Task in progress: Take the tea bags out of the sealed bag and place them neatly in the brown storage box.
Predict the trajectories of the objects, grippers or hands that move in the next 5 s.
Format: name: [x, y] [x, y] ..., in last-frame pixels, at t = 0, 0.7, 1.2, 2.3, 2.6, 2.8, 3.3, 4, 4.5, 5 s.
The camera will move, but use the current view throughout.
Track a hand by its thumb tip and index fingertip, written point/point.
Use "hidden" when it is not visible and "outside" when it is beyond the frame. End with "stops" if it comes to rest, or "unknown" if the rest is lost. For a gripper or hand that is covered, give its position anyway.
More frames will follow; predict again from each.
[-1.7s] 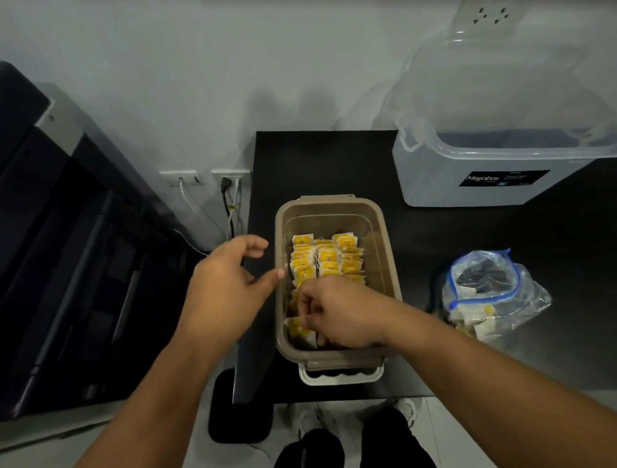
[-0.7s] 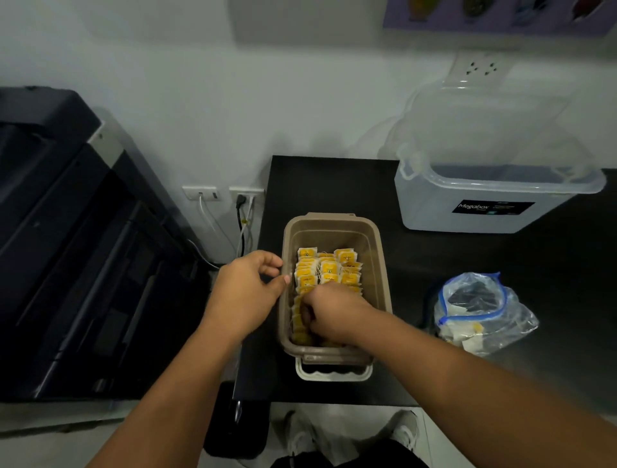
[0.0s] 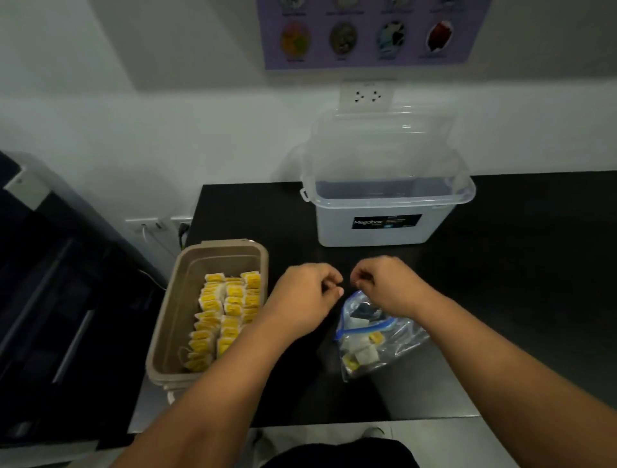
clear zip bag with blue seal: [378, 336] [376, 356] [383, 358] [389, 340] stops
tea bag with yellow tag: hidden hidden hidden [369, 311] [362, 292] [354, 269] [258, 256] hidden hidden hidden
tea bag with yellow tag: hidden hidden hidden [398, 326] [387, 306] [381, 287] [328, 253] [277, 258] [277, 265] [281, 269]
left hand: [339, 287]/[341, 279] [361, 336]/[352, 326] [369, 344]/[363, 335] [365, 316]/[367, 306] [362, 291]/[362, 286] [354, 267]/[355, 264] [254, 272]/[248, 261] [201, 284]/[204, 289] [213, 286]/[217, 289] [213, 308]/[216, 310]
right hand: [358, 283]/[350, 285] [375, 353]/[370, 315] [387, 344]/[377, 329] [398, 313]/[396, 319] [395, 290]/[392, 295] [392, 281]/[383, 281] [337, 248]/[329, 245] [290, 257]/[279, 236] [289, 261]/[281, 248] [291, 265]/[284, 256]

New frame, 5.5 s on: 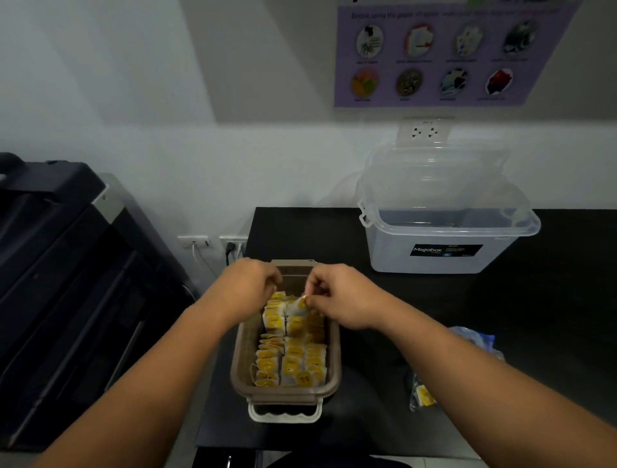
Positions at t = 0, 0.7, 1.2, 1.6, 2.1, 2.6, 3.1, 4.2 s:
clear zip bag with blue seal: [468, 349] [468, 349] [468, 349] [468, 349] [468, 349] [472, 388] [473, 385] [448, 390]
left hand: [273, 283]/[281, 279] [254, 301]/[258, 274] [252, 301]/[246, 272] [256, 287]/[244, 262] [410, 303]/[411, 287] [437, 400]/[430, 353] [439, 380]/[433, 357] [413, 366]/[421, 372]
right hand: [307, 300]/[304, 297] [296, 334]/[294, 314] [299, 329]/[300, 321] [299, 307]/[287, 296] [437, 295]/[424, 289] [454, 366]/[438, 362] [443, 363]/[447, 367] [462, 361]/[452, 353]

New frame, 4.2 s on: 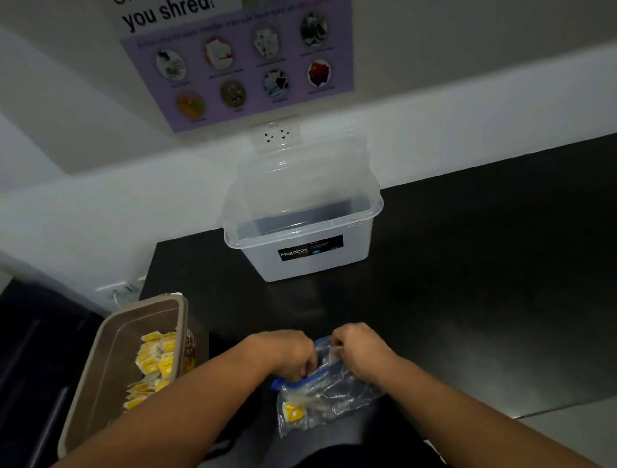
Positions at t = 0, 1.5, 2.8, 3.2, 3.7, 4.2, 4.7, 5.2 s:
clear zip bag with blue seal: [323, 391] [324, 397] [306, 373] stops
tea bag with yellow tag: hidden [315, 357] [189, 326] [104, 357] hidden hidden hidden hidden
tea bag with yellow tag: hidden [334, 370] [238, 306] [163, 313] [158, 333] [160, 342] [115, 397] hidden
left hand: [290, 374]/[303, 377] [311, 344]/[312, 349] [176, 329]/[188, 310] [107, 352]/[100, 350] [141, 356]/[144, 362] [144, 362]/[153, 359] [113, 345]/[118, 334] [107, 366]/[108, 336]
right hand: [340, 355]/[334, 349] [339, 366]/[335, 367] [241, 300]/[236, 299] [166, 306]/[160, 305] [166, 325]/[153, 323] [167, 335]/[156, 332] [112, 390]/[110, 391] [158, 403]/[163, 399]

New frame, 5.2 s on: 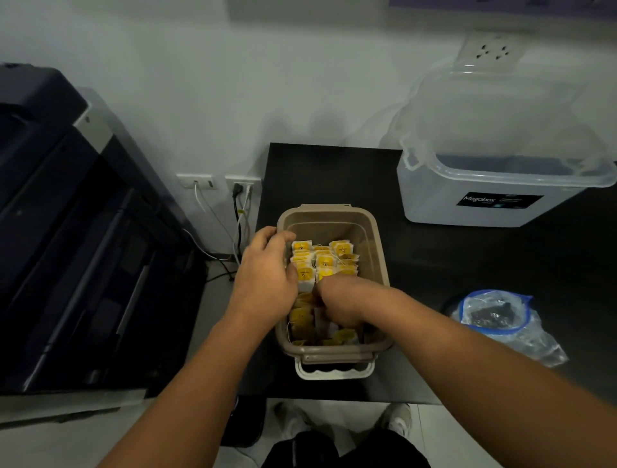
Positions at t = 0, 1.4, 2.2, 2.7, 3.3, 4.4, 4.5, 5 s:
clear zip bag with blue seal: [509, 325] [509, 325] [509, 325] [509, 325] [509, 325] [509, 325] [509, 325] [514, 352]
left hand: [292, 264]/[292, 232] [298, 265]/[296, 233] [297, 266]/[296, 235] [298, 266]/[296, 235] [298, 265]/[296, 233] [464, 249]/[465, 216] [499, 286]/[501, 257] [472, 362]/[467, 330]
right hand: [329, 314]/[324, 310] [329, 312]/[330, 306] [319, 306]/[323, 299] [322, 318]/[328, 307] [333, 330]/[329, 298] [482, 254]/[474, 254] [500, 277]/[487, 277] [481, 332]/[491, 334]

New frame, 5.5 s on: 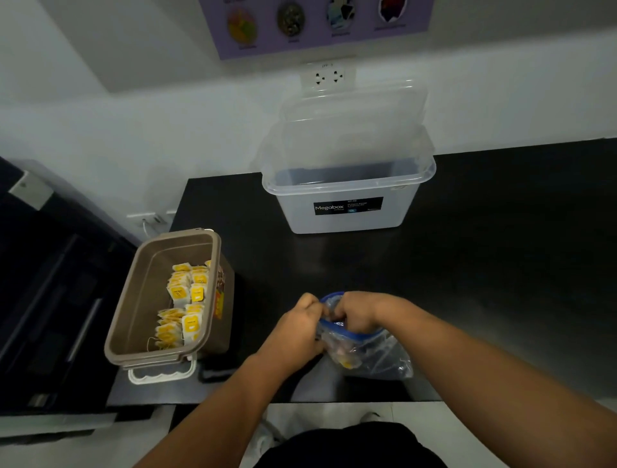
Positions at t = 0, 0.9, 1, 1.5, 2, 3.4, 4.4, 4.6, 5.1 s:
clear zip bag with blue seal: [364, 345] [377, 353] [373, 354] [368, 356] [366, 353] [352, 324] stops
tea bag with yellow tag: [346, 362] [337, 346] [335, 345] [329, 350] [332, 347] [327, 284] [196, 277] hidden hidden
tea bag with yellow tag: hidden hidden hidden [351, 330] hidden hidden [206, 240] [202, 244] [193, 256]
left hand: [331, 340]/[327, 320] [332, 324]/[337, 323] [328, 331]/[336, 318] [330, 358]/[335, 321] [330, 346]/[337, 311] [322, 288]/[322, 266] [166, 277]/[179, 269] [169, 287]/[172, 292] [170, 302]/[179, 298]
right hand: [348, 333]/[331, 327] [352, 328]/[351, 327] [358, 325]/[357, 326] [347, 339]/[339, 337] [349, 335]/[336, 331] [326, 280]/[326, 283] [199, 248]/[192, 233] [195, 246]/[189, 235] [194, 251]/[195, 242]

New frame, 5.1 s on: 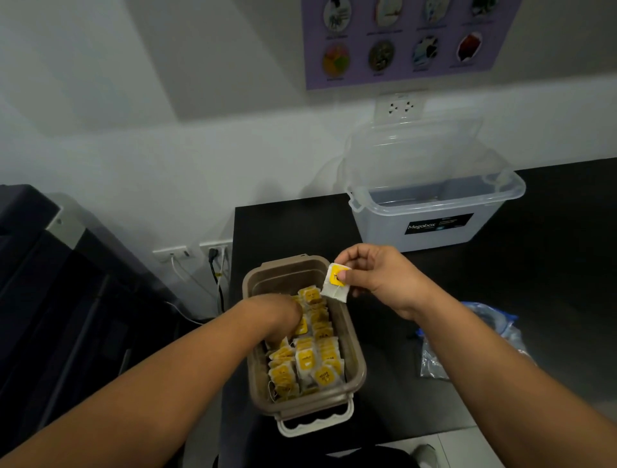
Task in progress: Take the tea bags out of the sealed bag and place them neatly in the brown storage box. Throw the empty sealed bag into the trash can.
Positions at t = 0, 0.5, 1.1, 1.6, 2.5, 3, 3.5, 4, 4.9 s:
clear zip bag with blue seal: [482, 333] [482, 333] [482, 333] [482, 333] [482, 333] [479, 351] [458, 294] outside outside
tea bag with yellow tag: [336, 282] [302, 353] hidden hidden hidden hidden hidden hidden hidden
left hand: [279, 337]/[284, 333] [285, 293]/[289, 286] [260, 311]/[257, 284] [259, 311]/[257, 285] [455, 313]/[441, 273] [474, 370]/[448, 326] [460, 317]/[442, 299] outside outside
right hand: [337, 276]/[335, 266] [302, 345]/[298, 342] [309, 361]/[307, 353] [307, 366]/[302, 352] [472, 293]/[459, 264] [505, 376]/[484, 319] [470, 302]/[472, 284] outside/[239, 460] outside

